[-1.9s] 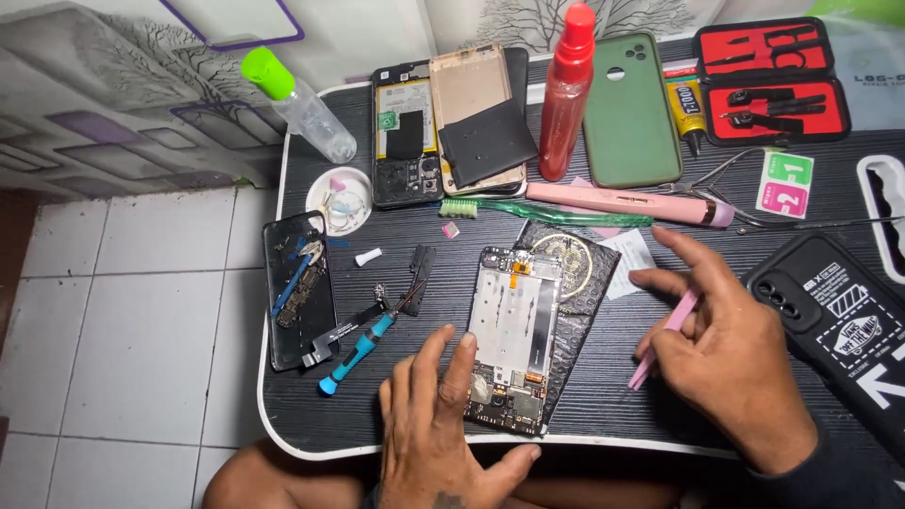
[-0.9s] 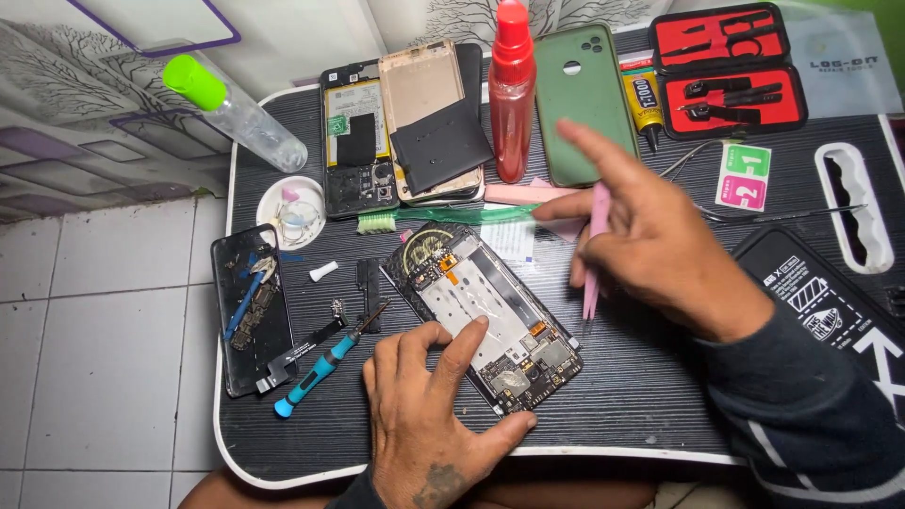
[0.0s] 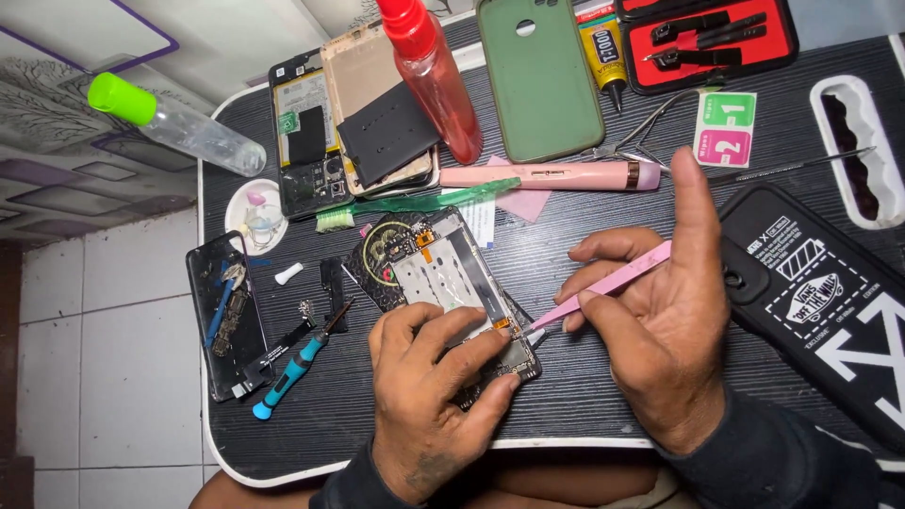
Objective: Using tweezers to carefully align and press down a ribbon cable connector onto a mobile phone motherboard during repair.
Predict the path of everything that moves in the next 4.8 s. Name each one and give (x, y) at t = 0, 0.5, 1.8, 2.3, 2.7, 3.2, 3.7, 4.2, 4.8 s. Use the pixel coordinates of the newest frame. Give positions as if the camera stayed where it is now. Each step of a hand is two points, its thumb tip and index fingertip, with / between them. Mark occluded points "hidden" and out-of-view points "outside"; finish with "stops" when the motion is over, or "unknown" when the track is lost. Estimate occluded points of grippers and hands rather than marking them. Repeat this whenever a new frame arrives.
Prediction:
pink tweezers: (601, 287) (596, 285) (586, 287) (583, 288) (580, 286) (588, 284) stops
right hand: (586, 287)/(685, 160) (587, 289)/(668, 160) (571, 281)/(644, 166) (568, 280)/(638, 167) (566, 286)/(633, 168) (574, 280)/(648, 164) (581, 277)/(656, 163) (582, 280)/(653, 164) (579, 279)/(646, 165)

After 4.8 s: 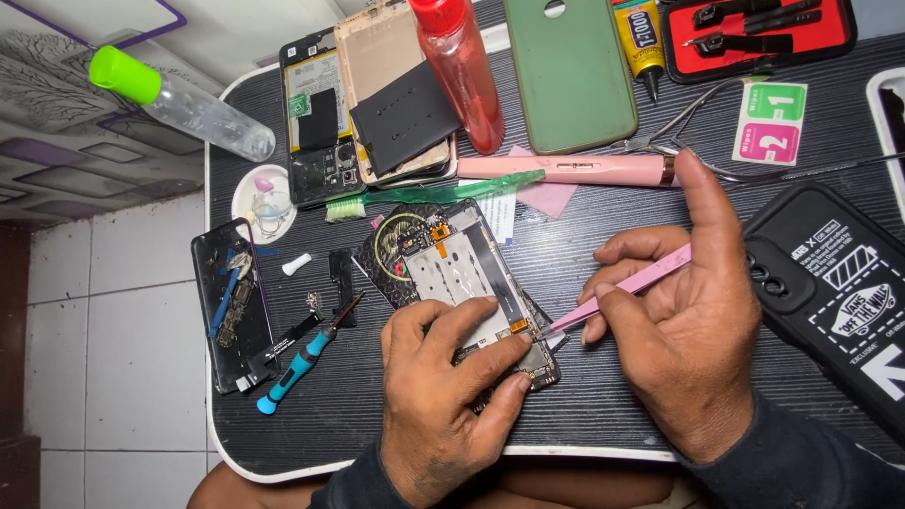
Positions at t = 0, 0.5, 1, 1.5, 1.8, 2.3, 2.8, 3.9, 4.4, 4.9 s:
pink tweezers: (619, 288) (629, 284) (621, 290) (591, 274) (549, 260) (546, 266) (549, 266) (573, 292) (575, 291) (581, 288)
opened phone with motherboard and orange ribbon cable: (478, 297) (477, 298) (474, 299) (469, 302) (457, 306) (460, 305) (463, 304) stops
left hand: (525, 370)/(522, 342) (527, 371)/(524, 332) (524, 374)/(513, 356) (507, 377)/(497, 349) (491, 386)/(483, 354) (489, 386)/(483, 349) (490, 385)/(485, 366) stops
right hand: (605, 281)/(687, 159) (618, 278)/(705, 155) (613, 281)/(696, 156) (577, 269)/(682, 123) (532, 256)/(600, 100) (529, 261)/(581, 115) (535, 260)/(584, 112) (559, 286)/(642, 146) (561, 283)/(638, 143) (573, 279)/(651, 137)

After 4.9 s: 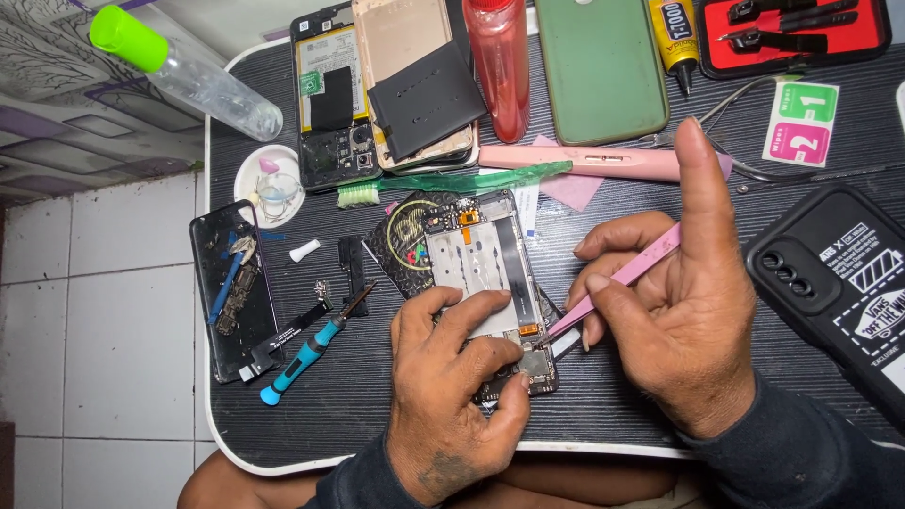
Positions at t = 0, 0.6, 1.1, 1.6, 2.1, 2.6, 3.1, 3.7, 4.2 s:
pink tweezers: (611, 283) (592, 279) (588, 279) (592, 279) (602, 273) (610, 274) (592, 279) (584, 280) (581, 280)
left hand: (517, 378)/(511, 362) (517, 378)/(507, 351) (517, 377)/(508, 353) (518, 377)/(528, 359) (515, 376)/(530, 356) (519, 375)/(526, 348) (518, 377)/(510, 343) stops
right hand: (601, 273)/(694, 130) (585, 273)/(656, 128) (584, 268)/(643, 127) (583, 270)/(643, 128) (585, 261)/(664, 123) (601, 266)/(673, 122) (583, 270)/(645, 128) (573, 271)/(631, 130) (570, 271)/(627, 129)

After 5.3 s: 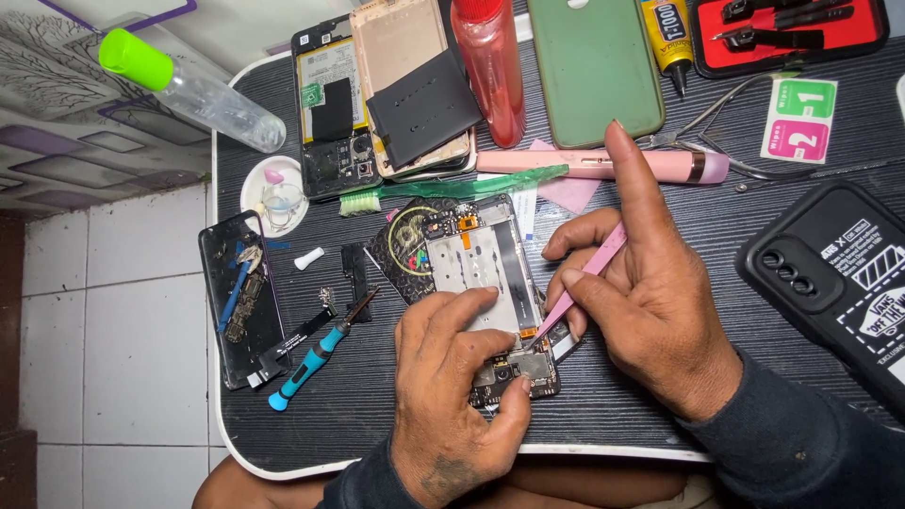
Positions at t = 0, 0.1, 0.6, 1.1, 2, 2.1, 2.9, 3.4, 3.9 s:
pink tweezers: (580, 281) (580, 282) (580, 280) (579, 278) (568, 271) stops
right hand: (572, 273)/(620, 130) (567, 268)/(617, 132) (568, 267)/(613, 127) (568, 262)/(610, 124) (553, 255)/(587, 118) (550, 253)/(579, 118) stops

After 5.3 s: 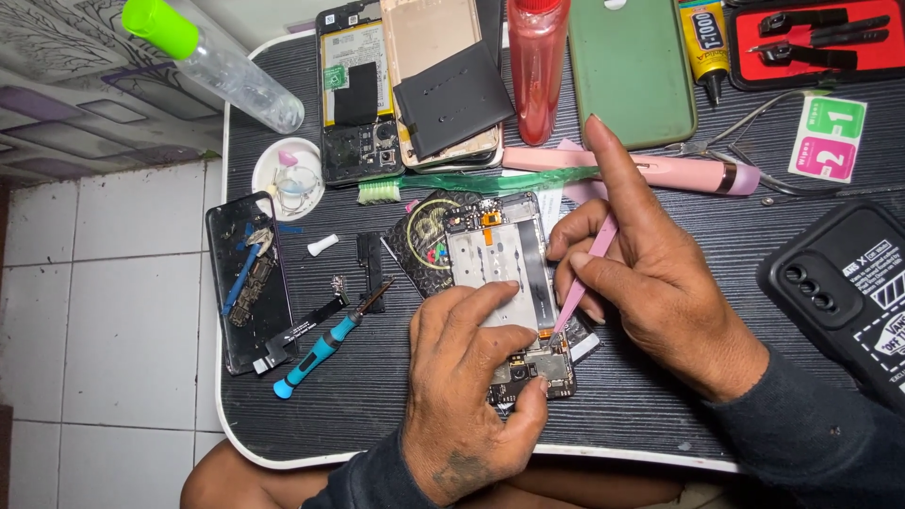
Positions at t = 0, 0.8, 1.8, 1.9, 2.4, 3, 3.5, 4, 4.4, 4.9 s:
pink tweezers: (587, 271) (589, 272) (593, 264) (593, 265) (617, 247) (718, 210) (796, 204) (622, 235) (588, 255) (604, 243)
left hand: (535, 381)/(529, 341) (537, 384)/(532, 355) (440, 360)/(430, 349) (398, 345)/(386, 335) (255, 277)/(255, 259) (322, 279)/(328, 261) (323, 278)/(328, 258) (501, 289)/(502, 265) (556, 306)/(571, 267) (569, 318)/(595, 285)
right hand: (571, 255)/(596, 122) (573, 254)/(598, 120) (587, 250)/(617, 112) (592, 254)/(624, 109) (619, 258)/(691, 100) (701, 206)/(882, 77) (797, 203)/outside (598, 239)/(753, 100) (575, 244)/(589, 187) (585, 235)/(590, 183)

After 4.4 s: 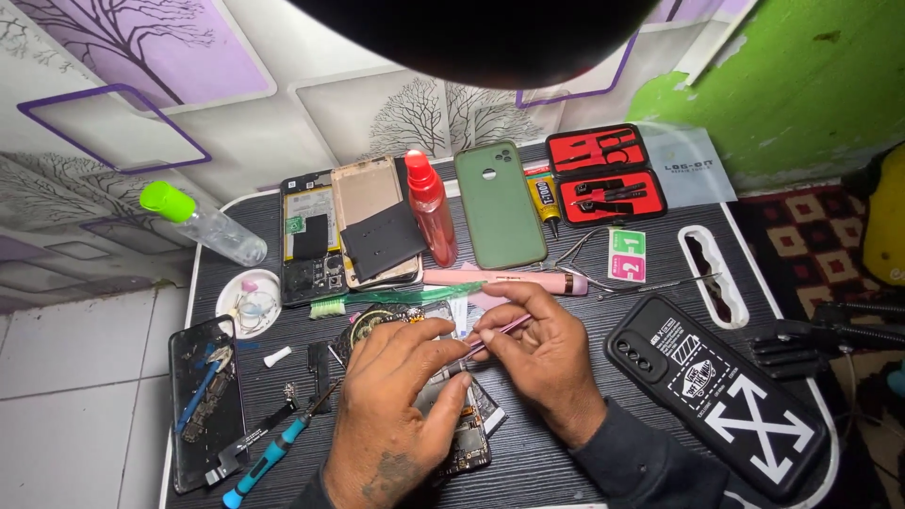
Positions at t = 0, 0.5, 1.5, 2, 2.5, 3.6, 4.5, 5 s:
pink tweezers: (491, 339) (502, 330) (487, 329) (490, 330) (510, 314) (515, 297) (530, 299) (550, 324)
small white cap: (277, 356) (277, 356) (277, 356) (277, 356) (277, 356) (277, 356) (277, 375) (445, 376)
right hand: (481, 332)/(485, 291) (488, 326)/(487, 289) (491, 319)/(489, 278) (492, 317)/(492, 269) (511, 317)/(550, 218) (517, 294)/(573, 203) (530, 293)/(581, 203) (543, 307)/(581, 215)

